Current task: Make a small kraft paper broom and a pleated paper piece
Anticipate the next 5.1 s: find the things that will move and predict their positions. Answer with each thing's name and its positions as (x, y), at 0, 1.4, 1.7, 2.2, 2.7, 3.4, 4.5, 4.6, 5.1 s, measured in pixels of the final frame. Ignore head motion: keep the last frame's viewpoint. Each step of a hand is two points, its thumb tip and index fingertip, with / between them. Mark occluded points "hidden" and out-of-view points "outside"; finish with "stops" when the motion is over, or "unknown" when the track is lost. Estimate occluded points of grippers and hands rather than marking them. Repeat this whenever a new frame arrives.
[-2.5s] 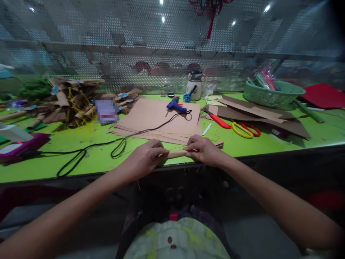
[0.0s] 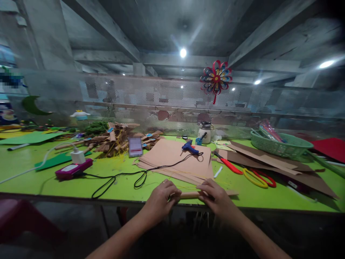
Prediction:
right hand: (201, 196)/(196, 192) (200, 196)/(198, 198) stops

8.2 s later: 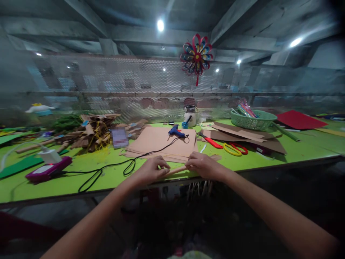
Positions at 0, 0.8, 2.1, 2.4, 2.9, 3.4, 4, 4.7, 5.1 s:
pleated kraft paper piece with yellow string: (188, 166) (186, 144) (153, 141) (156, 142) (155, 150) (156, 157) (156, 167) (151, 172) (153, 171)
left hand: (168, 169)/(170, 170) (167, 149)/(169, 154) (161, 153)/(163, 152) (165, 155)/(167, 157) (167, 154)/(164, 153) (163, 158)/(165, 154) (158, 171)/(166, 169) (151, 178)/(165, 179) (152, 175)/(166, 177)
right hand: (189, 167)/(187, 169) (188, 143)/(185, 147) (164, 164)/(163, 168) (163, 169)/(163, 169) (170, 172)/(174, 174) (176, 160)/(175, 158) (180, 125)/(178, 127) (178, 128)/(174, 124) (176, 129)/(178, 129)

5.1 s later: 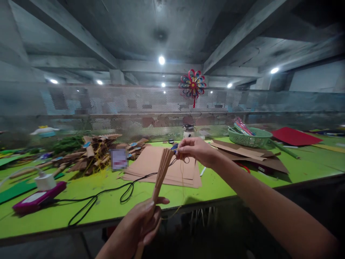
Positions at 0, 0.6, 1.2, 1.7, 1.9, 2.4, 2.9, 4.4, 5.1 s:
pleated kraft paper piece with yellow string: (155, 197) (156, 198) (148, 191) (145, 186) (148, 184) (139, 170) (146, 183) (181, 165) (190, 168)
left hand: (154, 201)/(168, 204) (157, 202)/(169, 205) (149, 191)/(160, 189) (148, 180)/(154, 180) (151, 179)/(157, 178) (139, 167)/(151, 158) (146, 181)/(158, 183) (179, 185)/(186, 189) (190, 190)/(192, 191)
right hand: (177, 151)/(180, 152) (183, 154)/(180, 154) (190, 161)/(191, 167) (182, 228)/(185, 236) (174, 249)/(178, 257) unknown

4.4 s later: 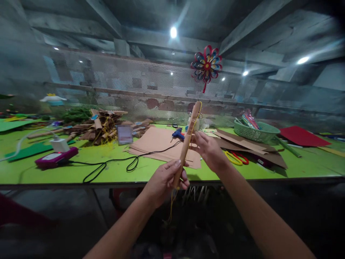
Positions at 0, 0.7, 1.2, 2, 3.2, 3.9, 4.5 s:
pleated kraft paper piece with yellow string: (187, 145) (194, 149) (187, 156) (168, 136) (177, 149) (186, 152) (187, 156)
left hand: (182, 162)/(188, 167) (192, 168)/(193, 169) (188, 163)/(190, 166) (177, 149)/(177, 150) (181, 162)/(184, 158) (161, 165)/(167, 162) (180, 144)/(184, 126)
right hand: (197, 134)/(190, 134) (191, 158)/(187, 156) (189, 156)/(183, 156) (189, 146)/(183, 152) (180, 179)/(173, 181) (190, 176)/(186, 180) (201, 181)/(190, 193)

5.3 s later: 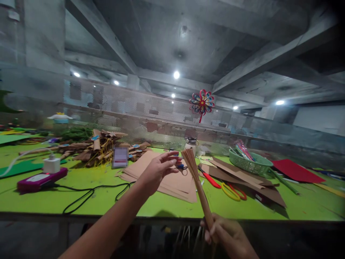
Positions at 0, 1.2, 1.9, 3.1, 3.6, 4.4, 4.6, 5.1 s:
pleated kraft paper piece with yellow string: (202, 196) (186, 184) (176, 188) (175, 195) (170, 188) (169, 183) (175, 187) (194, 186)
left hand: (179, 161)/(180, 155) (196, 197)/(194, 193) (179, 191)/(179, 183) (177, 200)/(181, 210) (171, 194)/(179, 188) (169, 185)/(177, 188) (177, 189)/(184, 192) (188, 204)/(192, 204)
right hand: (219, 228)/(212, 241) (197, 219)/(189, 215) (182, 245)/(175, 238) (209, 163)/(211, 166) (188, 223)/(186, 235) outside (195, 225)/(187, 219) (191, 186)/(187, 188)

